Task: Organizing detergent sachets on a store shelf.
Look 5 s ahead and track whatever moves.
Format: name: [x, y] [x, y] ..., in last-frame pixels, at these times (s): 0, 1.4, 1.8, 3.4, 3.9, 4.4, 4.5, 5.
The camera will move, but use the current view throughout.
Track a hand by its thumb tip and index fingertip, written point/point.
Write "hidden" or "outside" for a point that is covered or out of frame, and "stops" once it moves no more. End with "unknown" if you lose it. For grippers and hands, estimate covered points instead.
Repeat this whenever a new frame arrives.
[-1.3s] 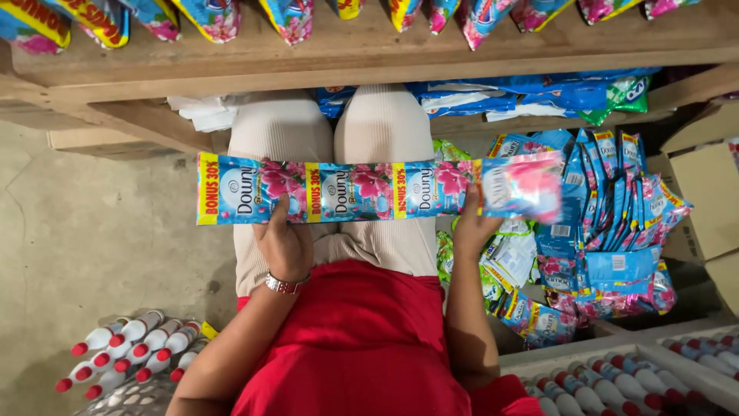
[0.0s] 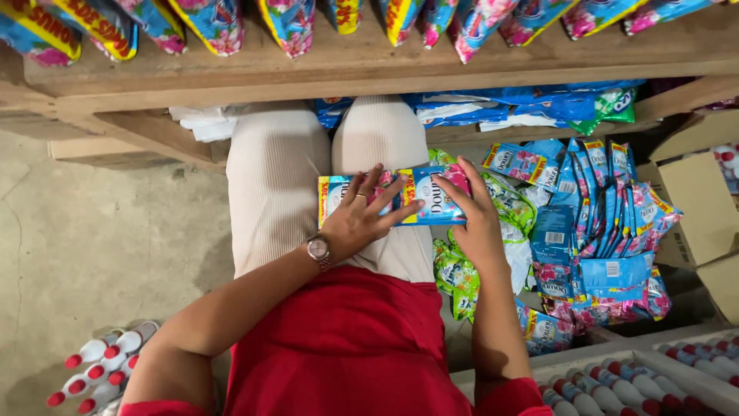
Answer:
blue Downy sachet strip: [398, 198] [571, 130] [372, 103] hidden hidden hidden hidden hidden
left hand: [391, 221]/[417, 197] [517, 197]/[505, 93] [325, 188]/[276, 95] unknown
right hand: [462, 220]/[438, 178] [567, 166]/[611, 95] [418, 151]/[455, 18] outside outside outside [222, 44]/outside [493, 228]/[496, 222]

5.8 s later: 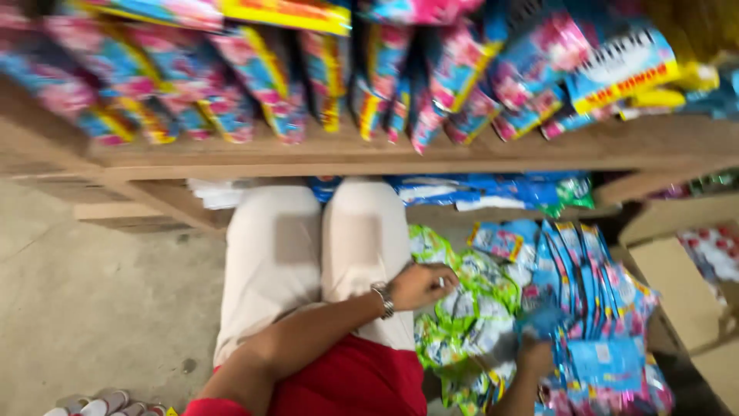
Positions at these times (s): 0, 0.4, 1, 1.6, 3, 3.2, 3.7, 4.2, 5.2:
blue Downy sachet strip: [540, 324] [512, 298] [494, 342] [501, 343] [492, 384] [458, 366] [477, 372] [316, 313] [317, 311]
left hand: [450, 292]/[453, 285] [458, 336]/[468, 293] [444, 304]/[464, 280] [453, 329]/[481, 292] [344, 316]/[351, 319] [293, 297]/[313, 294] [343, 335]/[351, 327] [115, 285]/[126, 272] [184, 273]/[188, 275]
right hand: [525, 329]/[539, 341] [507, 312]/[510, 315] [501, 368]/[525, 363] [553, 386]/[547, 381] [428, 379]/[437, 330] [440, 358]/[426, 312] [386, 365]/[385, 323] [457, 349]/[444, 348] [433, 307]/[440, 298]

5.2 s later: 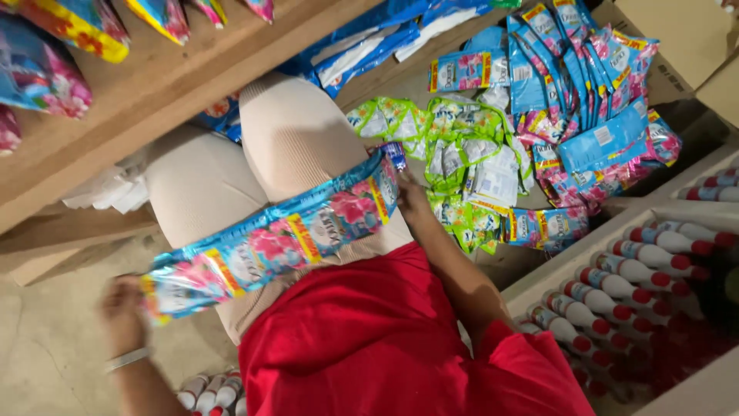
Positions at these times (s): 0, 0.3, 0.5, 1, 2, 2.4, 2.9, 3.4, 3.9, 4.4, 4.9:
blue Downy sachet strip: [281, 243] [292, 240] [291, 243] [295, 241] [309, 230] [297, 229] [255, 247] [304, 234] [278, 255] [285, 223] [319, 206]
left hand: [134, 282]/[141, 280] [150, 278]/[167, 265] [157, 286]/[178, 267] [148, 288]/[147, 279] [165, 293]/[183, 269] [149, 291]/[153, 277] [94, 319]/[96, 296] [219, 295]/[216, 294] [130, 321]/[139, 301] [141, 333]/[149, 311] [163, 283]/[198, 251]
right hand: [399, 173]/[403, 160] [403, 161]/[395, 157] [402, 155]/[395, 149] [397, 161]/[378, 169] [423, 138]/[411, 137] [423, 142]/[412, 137] [422, 155]/[410, 145] [398, 176]/[395, 174] [397, 175]/[399, 164] [448, 129]/[441, 115] [462, 125]/[447, 120]

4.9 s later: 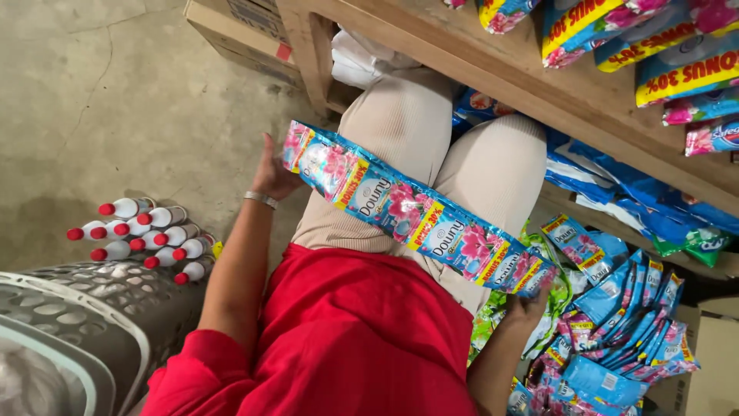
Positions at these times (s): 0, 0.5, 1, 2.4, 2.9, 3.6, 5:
blue Downy sachet strip: [413, 215] [415, 227] [410, 225] [352, 221] [397, 236] [377, 206] [374, 195]
left hand: [272, 137]/[313, 145] [293, 139]/[319, 140] [318, 161]/[323, 139] [186, 140]/[188, 154] [277, 183]/[292, 179] [210, 139]/[219, 111] [98, 132]/[136, 109]
right hand: [549, 278]/[541, 263] [548, 276]/[535, 256] [511, 274]/[502, 263] [519, 272]/[513, 264] [513, 268]/[509, 270] [561, 279]/[553, 281] [573, 276]/[580, 265]

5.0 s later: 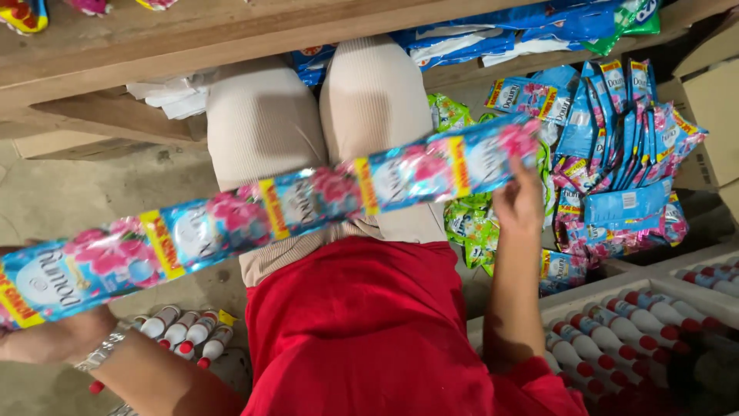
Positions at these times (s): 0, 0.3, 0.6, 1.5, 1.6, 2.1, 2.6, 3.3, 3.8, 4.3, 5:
blue Downy sachet strip: [277, 208] [264, 199] [276, 191] [320, 187] [312, 188] [250, 200] [254, 204] [346, 198] [340, 183] [387, 172] [355, 183]
left hand: outside/[3, 277] [32, 260]/[37, 223] [35, 263]/[45, 227] [82, 228]/[83, 192] [78, 228]/[81, 194] [80, 226]/[51, 188] [113, 227]/[43, 193] [329, 239]/[313, 172] [329, 211]/[317, 149] [403, 213]/[401, 148] [408, 204]/[413, 145]
right hand: [517, 158]/[519, 142] [489, 143]/[474, 130] [479, 149]/[474, 130] [512, 158]/[553, 145] [506, 165]/[536, 151] [453, 192]/[424, 165] [454, 172]/[471, 135] [452, 186]/[473, 139] [432, 207]/[459, 139] [499, 162]/[487, 142] [471, 147]/[467, 133]

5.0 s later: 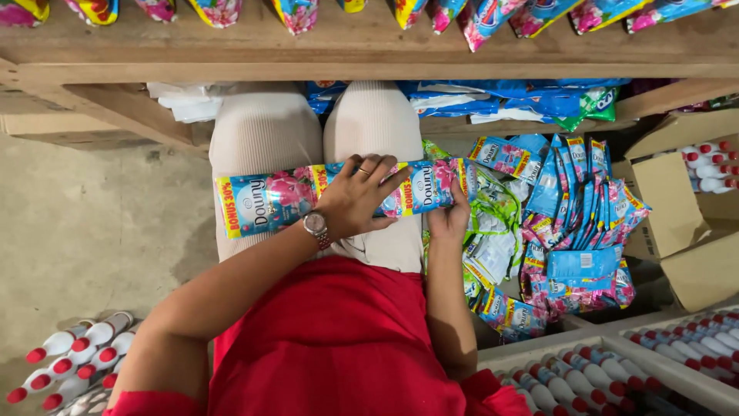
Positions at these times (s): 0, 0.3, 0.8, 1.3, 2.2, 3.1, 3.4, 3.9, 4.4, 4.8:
blue Downy sachet strip: [344, 194] [386, 188] [343, 195] [342, 195] [329, 199] [321, 192] [333, 195] [350, 197] [365, 207] [323, 200]
left hand: [394, 221]/[408, 167] [397, 221]/[409, 169] [381, 226]/[384, 155] [382, 230]/[395, 182] [338, 236]/[335, 154] [116, 241]/[72, 142] [164, 252]/[174, 198] [205, 203]/[211, 203] [220, 215]/[221, 211] [159, 186]/[156, 190]
right hand: [454, 180]/[451, 167] [463, 182]/[475, 165] [453, 200]/[437, 177] [450, 200]/[446, 171] [411, 212]/[405, 182] [520, 187]/[513, 171] [495, 186]/[489, 180] [500, 200]/[491, 195] [523, 193]/[510, 188] [505, 191]/[504, 189]

